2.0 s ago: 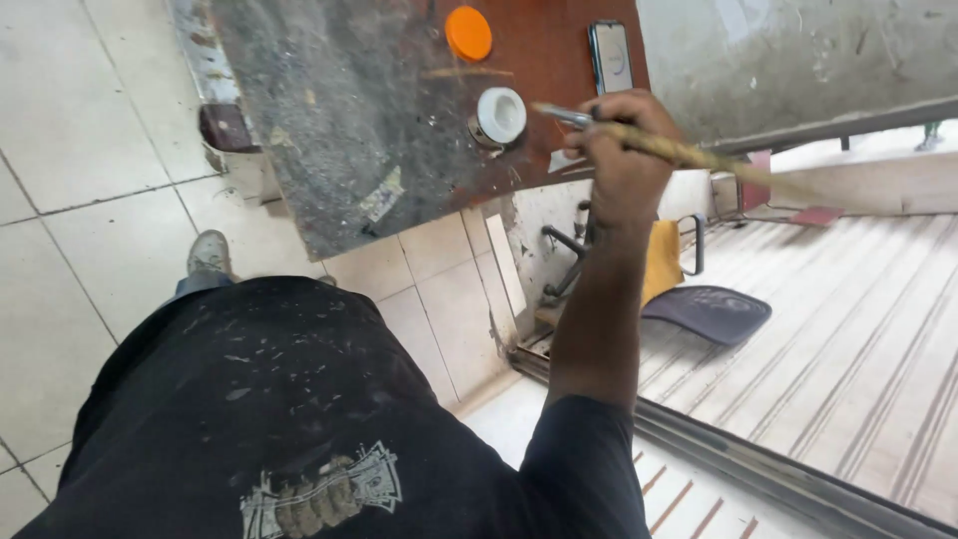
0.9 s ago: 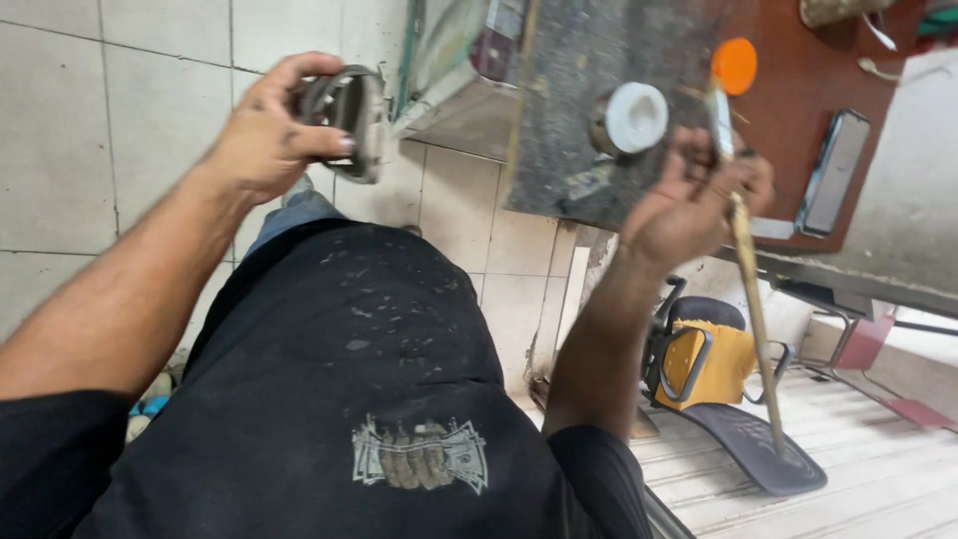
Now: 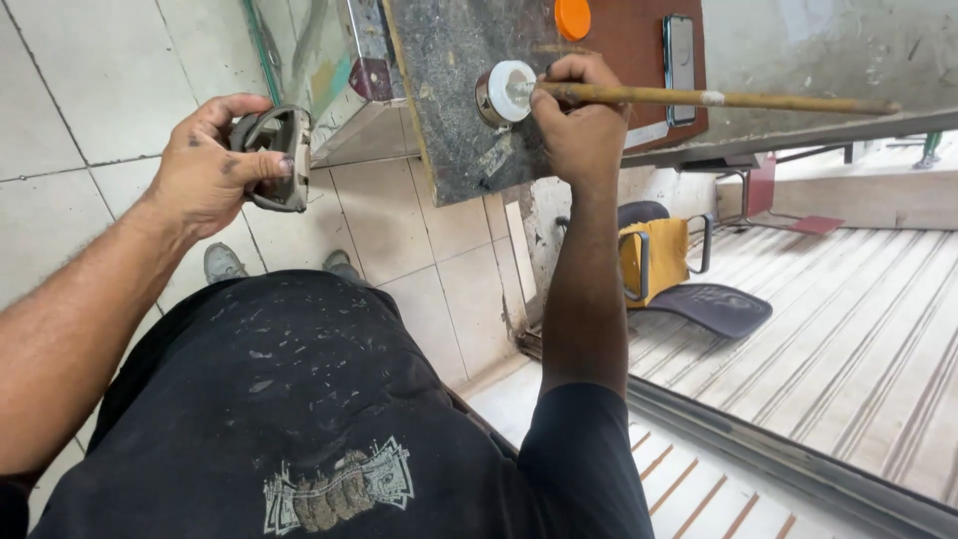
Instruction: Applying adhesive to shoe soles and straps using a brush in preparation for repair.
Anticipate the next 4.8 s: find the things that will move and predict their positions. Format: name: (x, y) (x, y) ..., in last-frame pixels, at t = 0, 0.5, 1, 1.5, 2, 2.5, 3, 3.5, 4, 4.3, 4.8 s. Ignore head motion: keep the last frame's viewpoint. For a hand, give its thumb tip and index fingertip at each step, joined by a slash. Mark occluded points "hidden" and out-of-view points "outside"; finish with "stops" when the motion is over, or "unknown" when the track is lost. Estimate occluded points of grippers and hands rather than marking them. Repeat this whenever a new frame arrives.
long wooden-handled brush: (707, 99) (671, 87) (578, 161) (449, 173) (427, 169) (470, 118) (442, 162) (456, 196) (440, 202) (453, 136) (463, 207)
grey strapped sandal: (278, 157) (317, 157) (293, 169) (177, 179) (143, 197) (152, 205) (161, 210) (172, 221) stops
left hand: (287, 166)/(265, 113) (325, 164)/(298, 107) (301, 179)/(256, 110) (182, 190)/(136, 106) (138, 233)/(94, 118) (183, 266)/(123, 149) (177, 218)/(125, 133) (161, 161)/(136, 133) (144, 131)/(121, 127) (167, 149)/(143, 133) (144, 128)/(127, 133)
right hand: (539, 93)/(548, 83) (588, 71)/(601, 76) (446, 173)/(475, 151) (273, 192)/(298, 182) (259, 191)/(282, 188) (277, 158)/(294, 149) (258, 227)/(282, 201) (237, 229)/(255, 231) (236, 227)/(246, 237) (219, 140)/(233, 138) (230, 219)/(245, 225)

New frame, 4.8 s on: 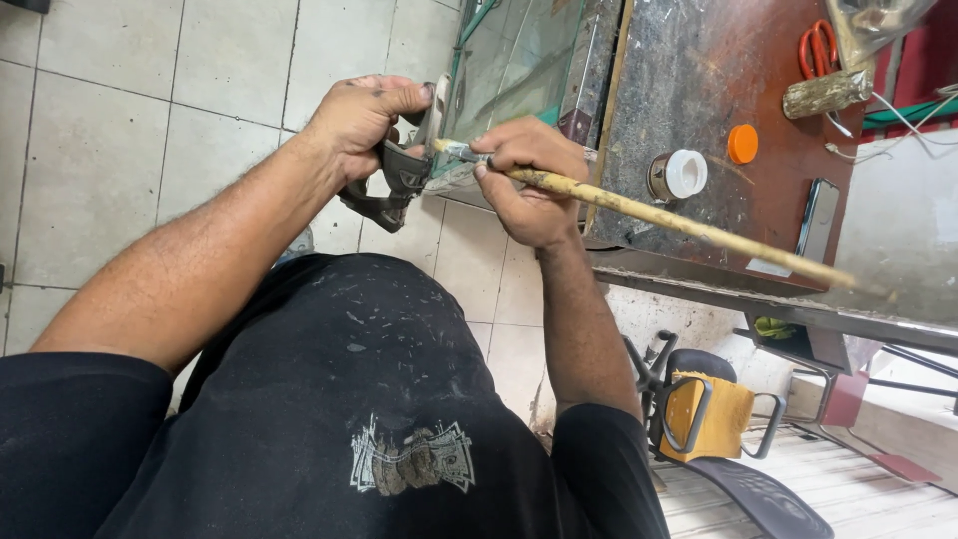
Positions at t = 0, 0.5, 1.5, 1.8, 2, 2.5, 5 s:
long wooden-handled brush: (659, 219) (601, 264) (643, 189) (629, 221) (632, 209) (661, 184) (795, 240)
grey strapped sandal: (404, 162) (398, 156) (413, 129) (413, 120) (414, 121) (416, 129) hidden
left hand: (433, 92)/(414, 93) (425, 81)/(410, 84) (420, 117)/(411, 75) (378, 116)/(400, 62) (377, 124)/(402, 64) (385, 157)/(404, 75) unknown
right hand: (481, 161)/(489, 169) (454, 175)/(464, 192) (494, 136)/(503, 155) (468, 169)/(477, 183) (483, 152)/(495, 183) (514, 137)/(528, 150) (768, 205)/(766, 210)

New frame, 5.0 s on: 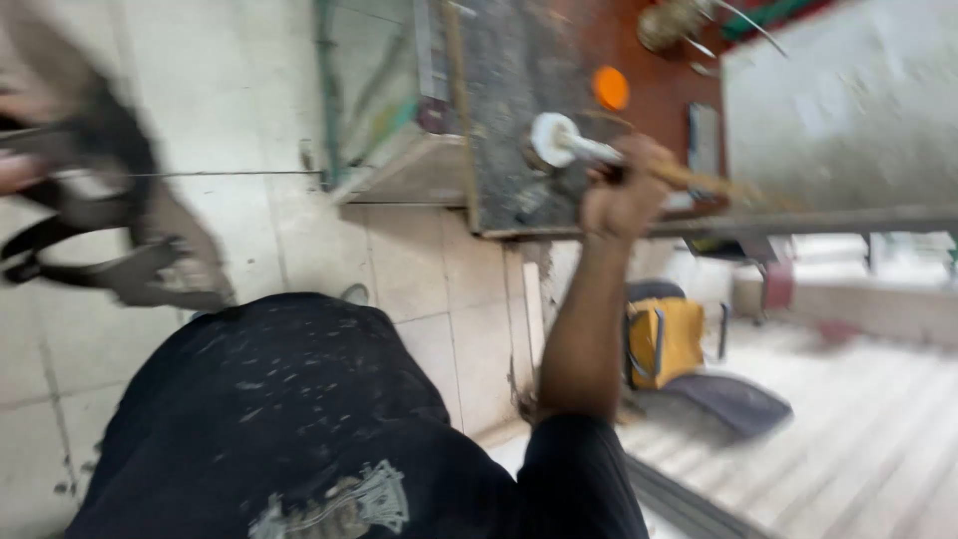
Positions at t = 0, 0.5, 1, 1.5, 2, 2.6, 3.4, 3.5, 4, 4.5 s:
long wooden-handled brush: (674, 174) (559, 144) (539, 59) (528, 137) (502, 150) (511, 167) (462, 228) (468, 244) (498, 172) (530, 86)
grey strapped sandal: hidden (219, 241) (212, 261) (213, 266) (210, 258) (211, 253) (196, 248) (196, 249) (192, 258) (195, 275)
right hand: (642, 145)/(641, 150) (402, 150)/(417, 132) (365, 73)/(384, 58) (330, 146)/(350, 143) (316, 172)/(335, 168) (301, 190)/(315, 193) (280, 237)/(292, 243) (278, 236)/(291, 240) (288, 202)/(308, 219) (319, 90)/(338, 90)

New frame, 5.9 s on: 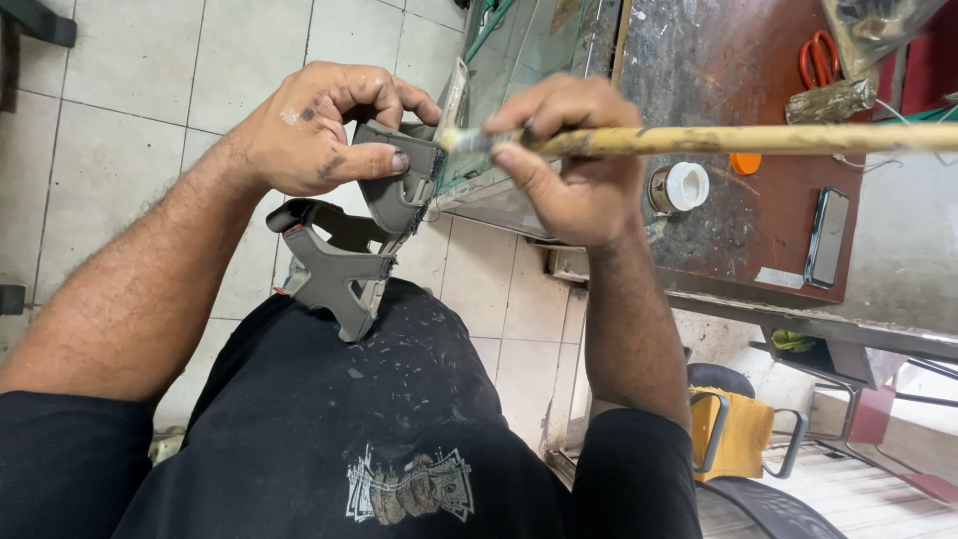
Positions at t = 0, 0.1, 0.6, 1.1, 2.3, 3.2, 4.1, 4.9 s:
long wooden-handled brush: (707, 139) (703, 138) (695, 141) (732, 55) (695, 62) outside (945, 276) (829, 240)
grey strapped sandal: (374, 217) (373, 215) (372, 215) (374, 221) (381, 188) (358, 154) (373, 168) (423, 218)
left hand: (401, 165)/(378, 143) (402, 163)/(379, 140) (401, 160)/(379, 138) (401, 167)/(378, 144) (340, 135)/(336, 114) (352, 89)/(345, 66) (365, 144)/(377, 87) (413, 171)/(425, 118)
right hand: (502, 138)/(537, 134) (493, 149)/(529, 140) (494, 140)/(534, 141) (521, 54)/(561, 58) (496, 80)/(515, 82) outside (758, 217)/(770, 209) (779, 206)/(778, 212)

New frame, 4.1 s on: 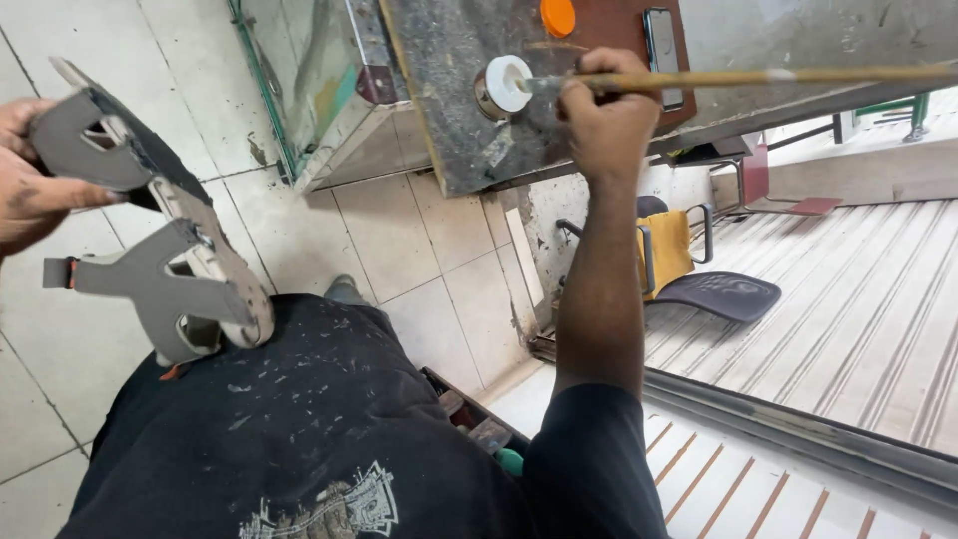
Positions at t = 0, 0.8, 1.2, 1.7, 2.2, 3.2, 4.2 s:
long wooden-handled brush: (741, 78) (644, 76) (506, 177) (418, 135) (418, 116) (445, 174) (452, 102)
grey strapped sandal: (157, 217) (245, 249) (253, 264) (219, 283) (212, 287) (202, 282) (206, 301)
left hand: (124, 197)/(90, 121) (194, 210)/(169, 138) (218, 222)/(194, 153) (181, 237)/(153, 164) (178, 239)/(145, 160) (169, 232)/(138, 150) (187, 265)/(161, 174)
right hand: (571, 85)/(577, 74) (589, 61)/(592, 67) (396, 212)/(413, 190) (277, 189)/(282, 179) (254, 194)/(266, 187) (277, 238)/(293, 240) (263, 184)/(280, 181)

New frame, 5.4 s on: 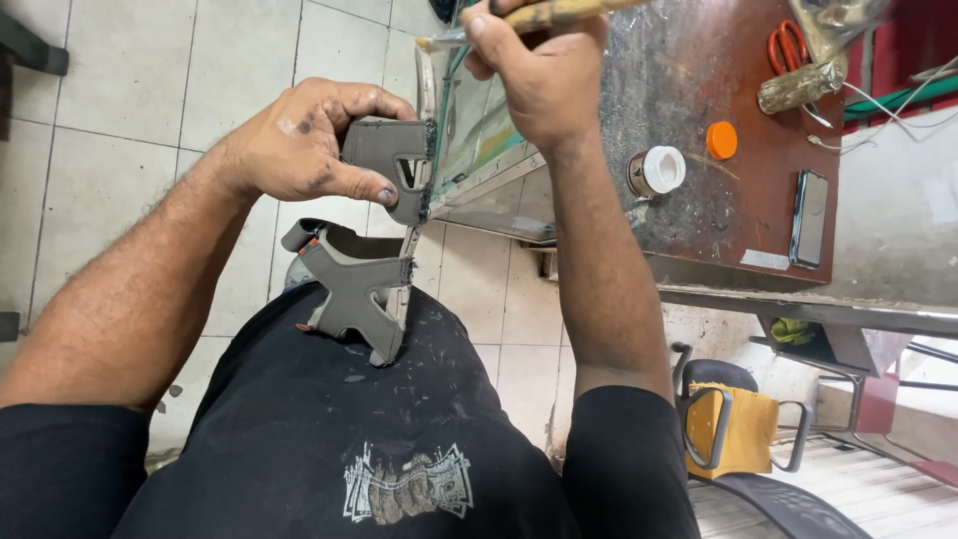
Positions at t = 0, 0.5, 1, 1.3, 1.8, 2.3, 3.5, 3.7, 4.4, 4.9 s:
long wooden-handled brush: (591, 6) (572, 73) (634, 72) (631, 145) (626, 218) (617, 237) (608, 237) (609, 258) (644, 208) (826, 247)
grey strapped sandal: (382, 222) (376, 219) (376, 221) (370, 223) (370, 220) (368, 218) (368, 217) (369, 215) (377, 223) (363, 217)
left hand: (389, 199)/(415, 134) (380, 188)/(400, 124) (382, 191)/(402, 128) (378, 185)/(394, 125) (379, 175)/(387, 111) (382, 167)/(393, 129) (379, 169)/(387, 129) (378, 169)/(382, 87) (385, 184)/(402, 122) (355, 178)/(360, 128)
right hand: (476, 17)/(485, 21) (472, 110)/(488, 107) (471, 122)/(491, 122) (458, 188)/(469, 189) (453, 225)/(455, 229) (450, 250)/(453, 254) (455, 216)/(471, 218) (453, 220)/(463, 228) (465, 202)/(481, 207) (668, 137)/(682, 134)

